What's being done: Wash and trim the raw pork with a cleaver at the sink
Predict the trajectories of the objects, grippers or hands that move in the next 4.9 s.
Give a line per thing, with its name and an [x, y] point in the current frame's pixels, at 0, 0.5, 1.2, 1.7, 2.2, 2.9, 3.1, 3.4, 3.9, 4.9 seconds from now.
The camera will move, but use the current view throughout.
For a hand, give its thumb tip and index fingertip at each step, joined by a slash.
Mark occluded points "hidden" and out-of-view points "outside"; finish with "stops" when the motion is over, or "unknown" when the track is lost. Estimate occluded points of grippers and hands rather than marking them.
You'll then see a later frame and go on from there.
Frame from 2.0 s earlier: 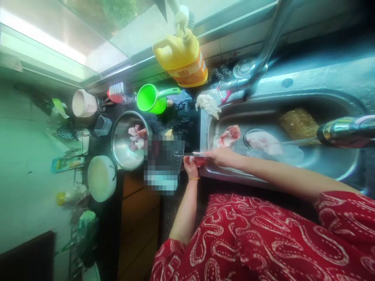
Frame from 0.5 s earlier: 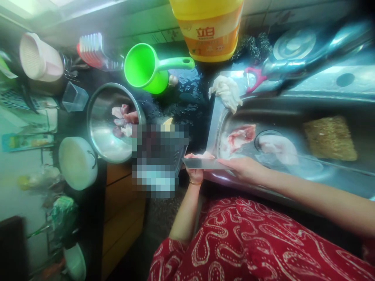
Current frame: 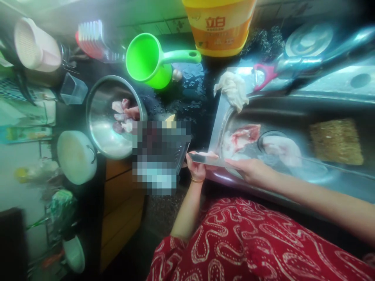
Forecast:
steel cleaver: [209, 161] [204, 164] [202, 156] [205, 152] [207, 181] [245, 158] [246, 155] [274, 156] [249, 152] [213, 161]
pale pink pork chunk: [202, 155] [205, 157] [209, 158] [205, 157] [200, 163] [209, 163] [206, 160] [205, 167] [210, 172] [204, 156]
right hand: [237, 171]/[223, 163] [228, 172]/[217, 161] [220, 168]/[211, 155] [219, 160]/[208, 150] [232, 174]/[218, 165] [262, 184]/[250, 169] [260, 180]/[249, 168] [282, 168]/[274, 154] [263, 177]/[255, 169] [230, 181]/[222, 170]

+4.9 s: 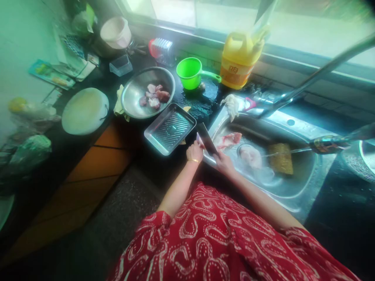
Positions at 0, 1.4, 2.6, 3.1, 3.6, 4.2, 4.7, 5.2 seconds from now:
steel cleaver: [207, 140] [219, 113] [198, 130] [213, 126] [212, 127] [204, 130] [206, 127] [209, 124]
pale pink pork chunk: [200, 140] [208, 139] [200, 140] [203, 139] [203, 139] [200, 137] [199, 134] [202, 131]
left hand: [200, 146]/[197, 144] [203, 147]/[204, 152] [203, 149]/[202, 147] [204, 146]/[198, 144] [205, 146]/[199, 135] [201, 145]/[195, 137] [201, 140]/[198, 138] [201, 135]/[199, 135]
right hand: [214, 155]/[210, 149] [216, 133]/[215, 133] [206, 144]/[204, 142] [215, 141]/[217, 143] [214, 142]/[217, 144] [211, 145]/[209, 145] [211, 140]/[210, 140] [214, 139]/[212, 141]

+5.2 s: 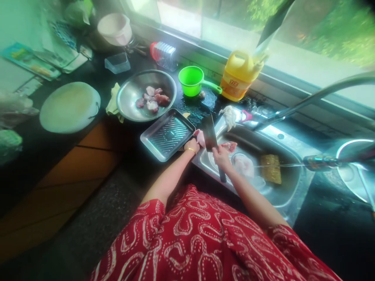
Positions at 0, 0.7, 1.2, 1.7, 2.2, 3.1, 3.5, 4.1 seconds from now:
steel cleaver: [209, 133] [203, 144] [195, 132] [192, 127] [194, 127] [200, 149] [207, 152] [193, 146]
pale pink pork chunk: [200, 138] [201, 145] [200, 139] [199, 134] [200, 132] [193, 145] [205, 147] [201, 145]
left hand: [199, 143]/[197, 142] [202, 152]/[197, 153] [198, 145]/[194, 146] [198, 140]/[193, 142] [195, 140]/[194, 140] [197, 147]/[196, 153] [198, 153]/[199, 160] [199, 155]/[198, 160]
right hand: [213, 148]/[211, 150] [214, 159]/[209, 155] [207, 148]/[204, 149] [203, 142]/[199, 139] [204, 142]/[201, 143] [209, 162]/[206, 163] [216, 165]/[211, 165] [208, 158]/[203, 156]

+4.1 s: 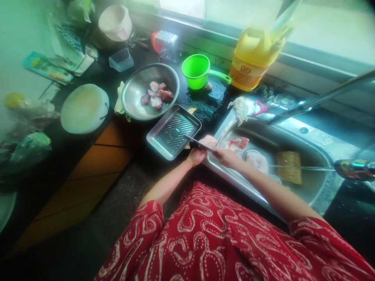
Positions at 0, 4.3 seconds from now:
steel cleaver: [199, 144] [242, 158]
pale pink pork chunk: [208, 142] [212, 114]
left hand: [206, 152]/[205, 158] [204, 167]/[208, 158]
right hand: [216, 156]/[210, 154] [251, 173]/[248, 171]

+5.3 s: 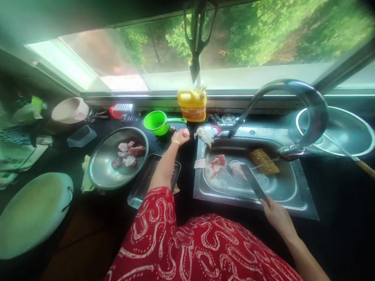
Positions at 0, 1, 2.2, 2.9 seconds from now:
steel cleaver: [254, 183] [296, 192] [262, 175] [269, 174]
pale pink pork chunk: [184, 135] hidden [142, 159] hidden
red and white pork chunk: [217, 165] [217, 165] [217, 165] [235, 159]
right hand: [262, 201]/[259, 200] [306, 215]/[298, 211] [272, 193]/[269, 193] [280, 190]/[274, 190]

